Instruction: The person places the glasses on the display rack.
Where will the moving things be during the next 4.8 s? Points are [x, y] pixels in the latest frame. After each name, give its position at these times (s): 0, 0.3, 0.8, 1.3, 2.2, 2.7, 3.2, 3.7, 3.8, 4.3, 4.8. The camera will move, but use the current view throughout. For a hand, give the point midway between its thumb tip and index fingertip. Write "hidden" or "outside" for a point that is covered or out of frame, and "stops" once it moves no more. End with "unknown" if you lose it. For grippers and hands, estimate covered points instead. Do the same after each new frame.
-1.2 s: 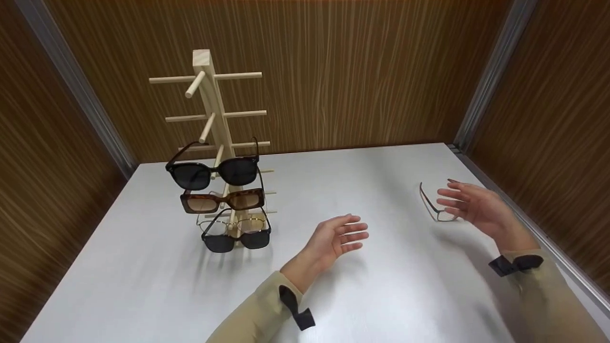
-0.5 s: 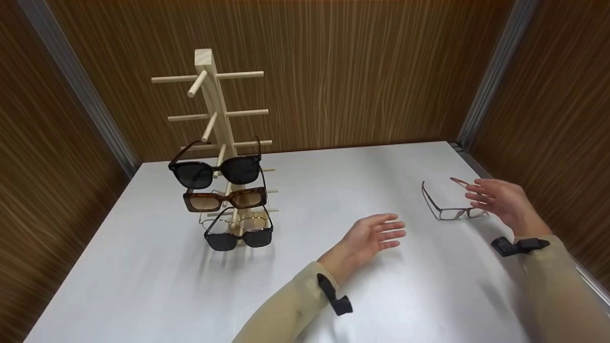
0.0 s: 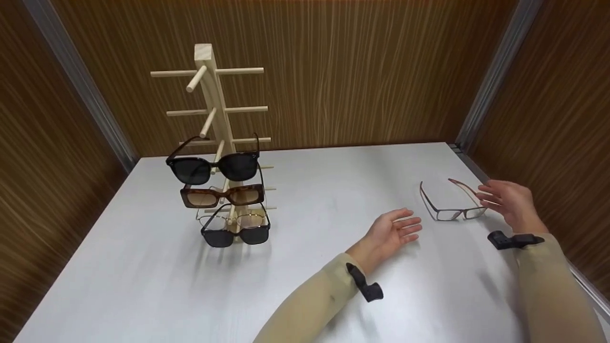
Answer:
thin gray eyeglasses with orange temple tips: [460, 210] [460, 210] [460, 210] [460, 209] [454, 211] [443, 211] [429, 212] [416, 211] [415, 211] [404, 213] [390, 216]

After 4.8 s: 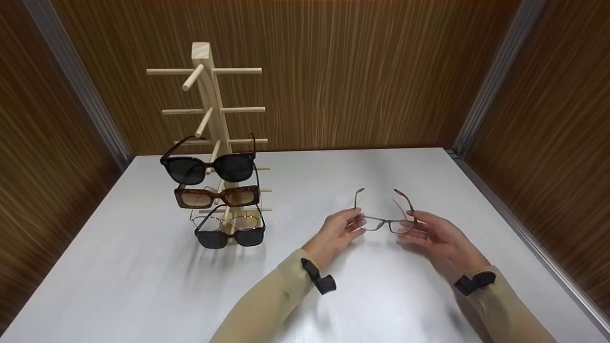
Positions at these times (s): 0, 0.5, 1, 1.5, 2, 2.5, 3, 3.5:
thin gray eyeglasses with orange temple tips: [386, 220] [371, 223] [363, 227] [353, 227] [347, 225] [346, 215] [343, 205] [328, 193]
left hand: [365, 208] [351, 212] [340, 217] [328, 219] [320, 215] [314, 206] [306, 196] [290, 183]
right hand: [415, 211] [402, 214] [392, 217] [383, 216] [380, 212] [382, 200] [380, 189] [370, 175]

